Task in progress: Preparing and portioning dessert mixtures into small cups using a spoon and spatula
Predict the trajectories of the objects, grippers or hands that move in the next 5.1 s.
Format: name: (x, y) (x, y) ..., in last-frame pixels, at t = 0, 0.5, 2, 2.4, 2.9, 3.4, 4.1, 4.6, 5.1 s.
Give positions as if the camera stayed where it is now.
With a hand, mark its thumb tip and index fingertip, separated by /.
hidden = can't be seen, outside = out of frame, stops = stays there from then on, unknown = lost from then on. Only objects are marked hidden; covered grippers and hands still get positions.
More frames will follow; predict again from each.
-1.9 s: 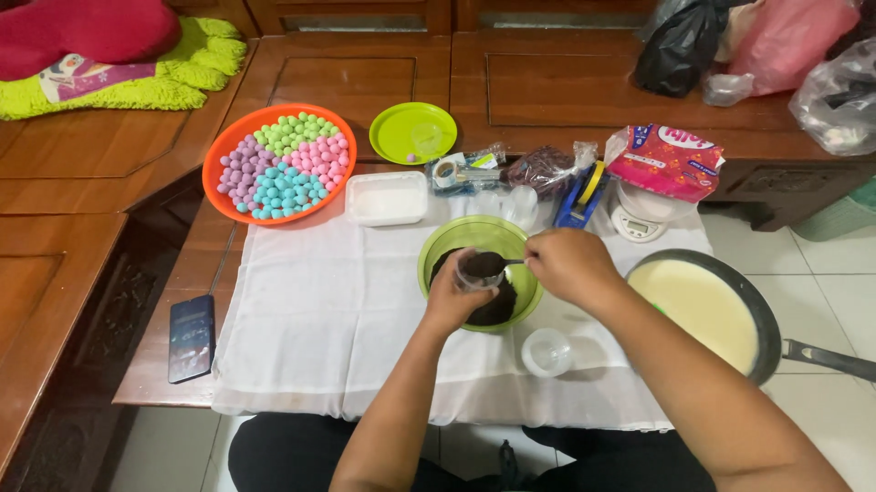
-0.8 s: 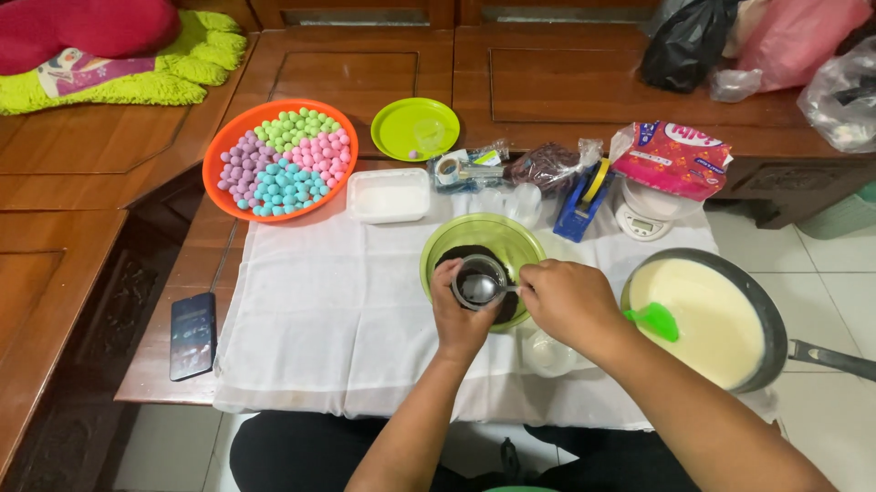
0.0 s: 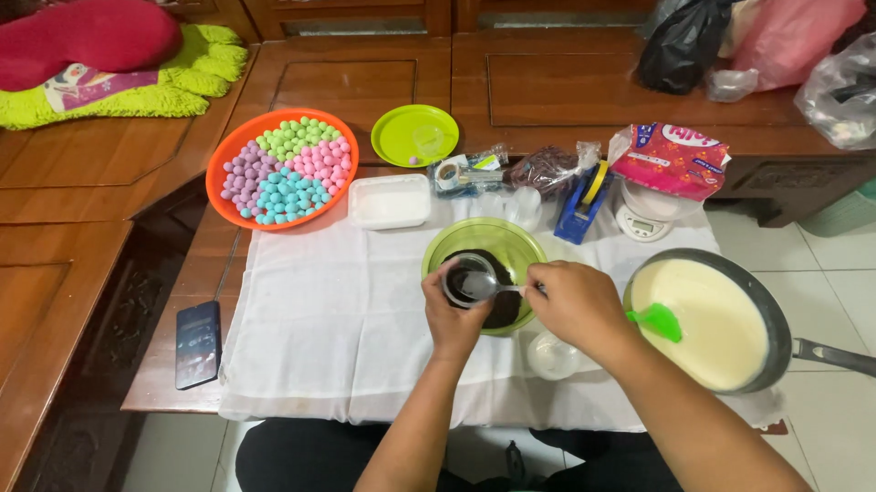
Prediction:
metal spoon: (502, 287) (523, 286) hidden hidden hidden hidden hidden hidden hidden
green plastic spatula: (645, 318) (645, 318) (791, 351) (776, 363) (783, 358) (727, 340) (751, 348) (738, 352) (748, 344)
small clear plastic cup: (468, 282) (436, 256) (560, 306) stops
left hand: (498, 291)/(450, 267) (450, 279)/(420, 218) (580, 338)/(565, 277) (580, 335)/(563, 275) (583, 335)/(568, 274) stops
right hand: (532, 288)/(538, 295) (538, 290)/(533, 293) (764, 365)/(761, 373) (769, 368)/(760, 370) (771, 362)/(767, 370) (708, 347)/(701, 343) (733, 361)/(728, 361) (726, 358)/(722, 355) (725, 359)/(721, 359)

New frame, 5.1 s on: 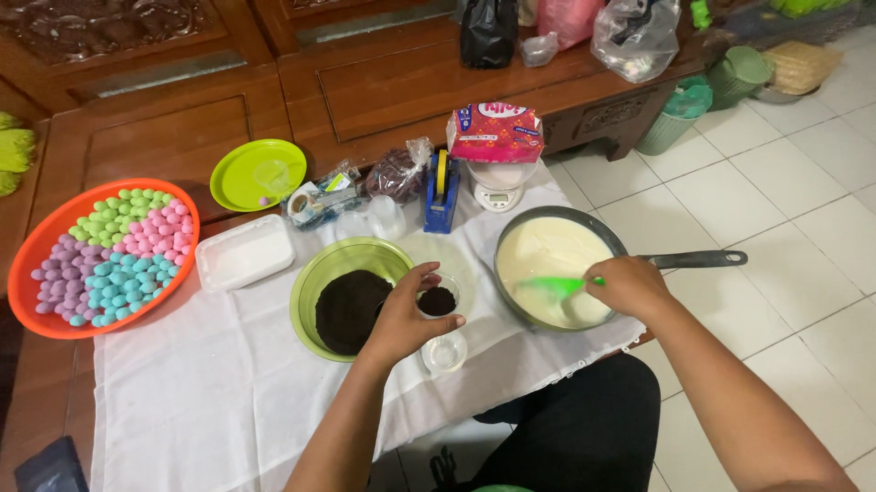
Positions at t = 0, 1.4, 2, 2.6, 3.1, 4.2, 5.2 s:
green plastic spatula: (578, 283) (597, 263) (574, 273) (564, 272) (607, 263) (588, 261) (585, 263)
small clear plastic cup: (437, 297) (441, 299) (440, 299) (450, 296) (497, 281) (534, 264) (526, 267)
left hand: (460, 326)/(437, 267) (463, 329)/(442, 269) (462, 331)/(434, 271) (469, 324)/(440, 267) (514, 311)/(493, 258) (553, 291)/(528, 235) (549, 287)/(520, 233)
right hand: (591, 291)/(591, 291) (621, 267)/(618, 272) (592, 272)/(590, 278) (591, 270)/(584, 280) (637, 270)/(631, 274) (618, 277)/(616, 267) (606, 283)/(605, 274)

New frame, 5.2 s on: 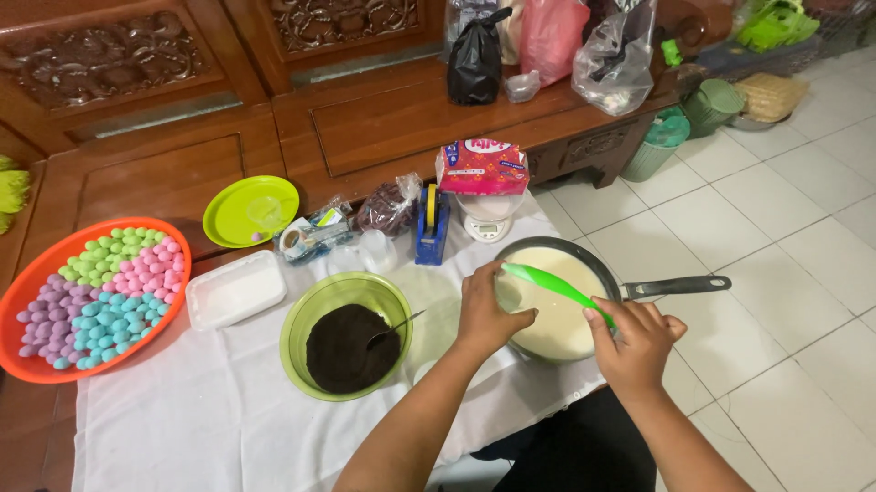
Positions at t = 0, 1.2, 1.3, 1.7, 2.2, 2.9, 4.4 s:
metal spoon: (396, 327) (396, 327) (396, 327) (396, 327) (395, 324) (395, 321) (435, 301)
green plastic spatula: (564, 288) (569, 293) (574, 285) (594, 289) (575, 334) (593, 336) (593, 336)
small clear plastic cup: (509, 294) (510, 291) (514, 289) (515, 292) (435, 268) (240, 333) (304, 315)
green bowl of dark crumbs: (346, 336) (346, 336) (346, 336) (346, 336) (346, 336) (346, 336) (394, 300)
left hand: (532, 313)/(502, 261) (534, 313)/(501, 263) (536, 317)/(505, 265) (535, 318)/(503, 266) (454, 291)/(424, 244) (272, 334)/(221, 324) (326, 322)/(275, 309)
right hand: (586, 307)/(585, 298) (589, 312)/(588, 305) (594, 311)/(592, 307) (617, 313)/(615, 315) (568, 333)/(569, 321) (403, 290)/(410, 282) (435, 268)/(429, 257)

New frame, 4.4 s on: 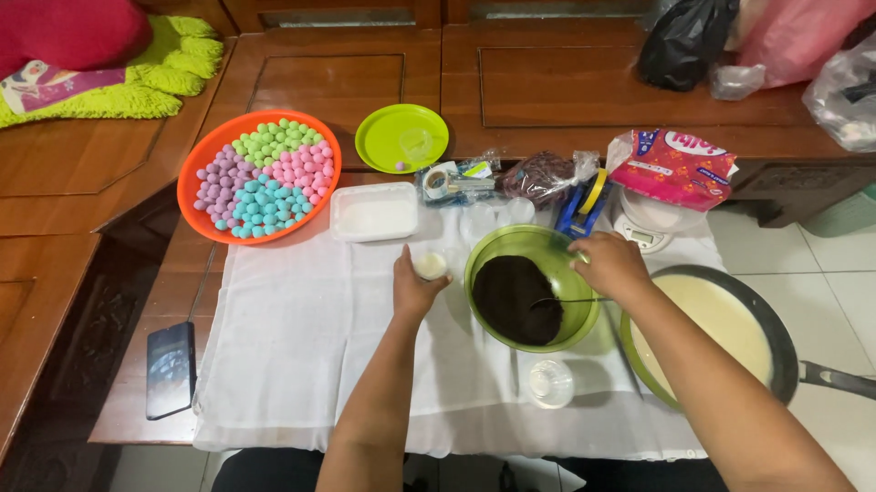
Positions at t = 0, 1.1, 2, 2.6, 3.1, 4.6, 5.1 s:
small clear plastic cup: (549, 383) (544, 380) (547, 395) (546, 397) (551, 380) (535, 306) (531, 307)
left hand: (448, 280)/(405, 249) (542, 407)/(543, 353) (546, 423)/(540, 374) (541, 424)/(544, 376) (561, 405)/(554, 346) (556, 333)/(518, 270) (547, 327)/(504, 272)
right hand: (579, 268)/(574, 253) (578, 303)/(575, 303) (588, 310)/(586, 309) (584, 314)/(581, 313) (592, 311)/(588, 309) (593, 312)/(590, 306) (593, 320)/(589, 314)

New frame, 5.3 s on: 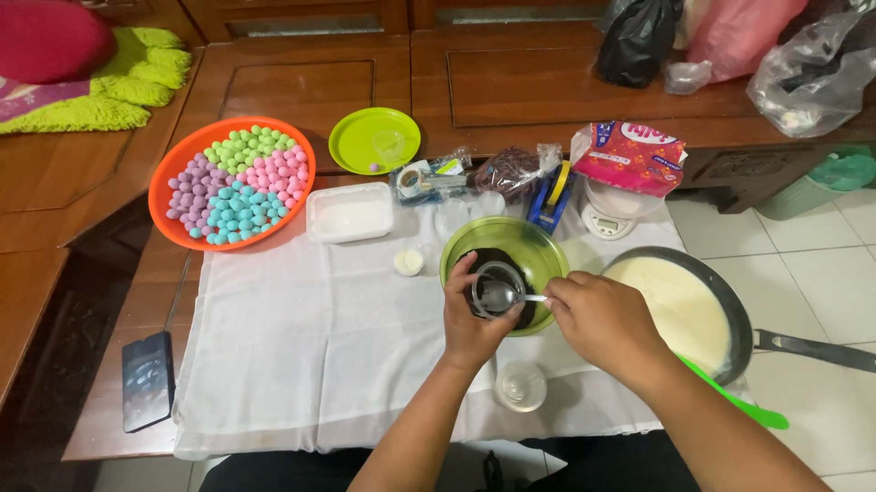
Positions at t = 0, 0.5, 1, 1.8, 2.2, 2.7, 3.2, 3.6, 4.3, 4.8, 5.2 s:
metal spoon: (523, 297) (523, 288) (545, 280) (551, 299) stops
green plastic spatula: (720, 392) (720, 392) (720, 392) (725, 393) (739, 385) (765, 379) (741, 389) (761, 374) (817, 381) (787, 374) (790, 376)
small clear plastic cup: (495, 291) (495, 284) (434, 260) (501, 287) (527, 296) (540, 305) (574, 320) (624, 331) (668, 335) (672, 329) (671, 341)
left hand: (520, 301)/(477, 273) (522, 299)/(476, 274) (420, 261)/(420, 219) (526, 317)/(497, 251) (552, 333)/(527, 262) (564, 345)/(538, 268) (594, 366)/(570, 286) (643, 370)/(619, 300) (686, 373)/(662, 306) (688, 371)/(671, 302) (704, 379)/(669, 308)
right hand: (555, 300)/(550, 295) (557, 296)/(554, 296) (578, 283)/(570, 280) (703, 367)/(713, 358) (731, 389)/(719, 381) (749, 391)/(736, 390) (734, 401)/(729, 397) (760, 399)/(755, 390) (792, 404)/(801, 386) (793, 413)/(800, 398) (778, 410)/(784, 395)

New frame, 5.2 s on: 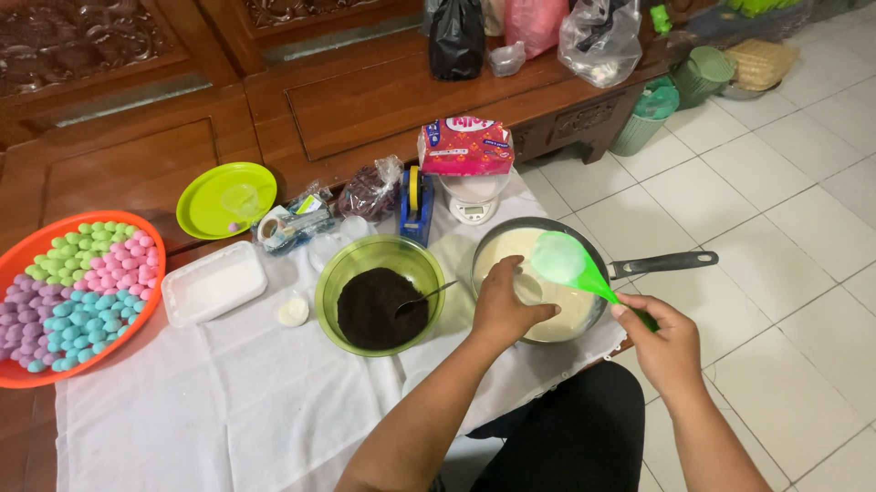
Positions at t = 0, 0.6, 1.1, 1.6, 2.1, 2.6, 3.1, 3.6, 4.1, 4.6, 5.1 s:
metal spoon: (427, 295) (427, 295) (427, 295) (427, 295) (427, 295) (427, 295) (411, 290) (391, 286) (396, 286) (406, 291) (409, 293)
green plastic spatula: (595, 283) (600, 281) (575, 307) (568, 294) (564, 292) (563, 294) (584, 305) stops
small clear plastic cup: (528, 287) (538, 285) (497, 292) (298, 336) (309, 328) (306, 325) (306, 319) (307, 319) (300, 328) stops
left hand: (558, 310)/(521, 259) (560, 314)/(529, 258) (509, 324)/(481, 265) (322, 341)/(274, 325) (329, 338)/(285, 322) (326, 336)/(282, 320) (328, 329)/(283, 312) (330, 329)/(287, 310) (380, 362)/(366, 339) (439, 402)/(435, 350) (440, 398)/(431, 359)
right hand: (616, 312)/(615, 298) (623, 305)/(617, 302) (602, 330)/(601, 318) (558, 296)/(562, 282) (559, 299)/(563, 284) (555, 305)/(557, 295) (438, 267)/(438, 267) (420, 283)/(419, 283) (432, 287)/(431, 285) (441, 290)/(438, 288) (442, 292)/(441, 289)

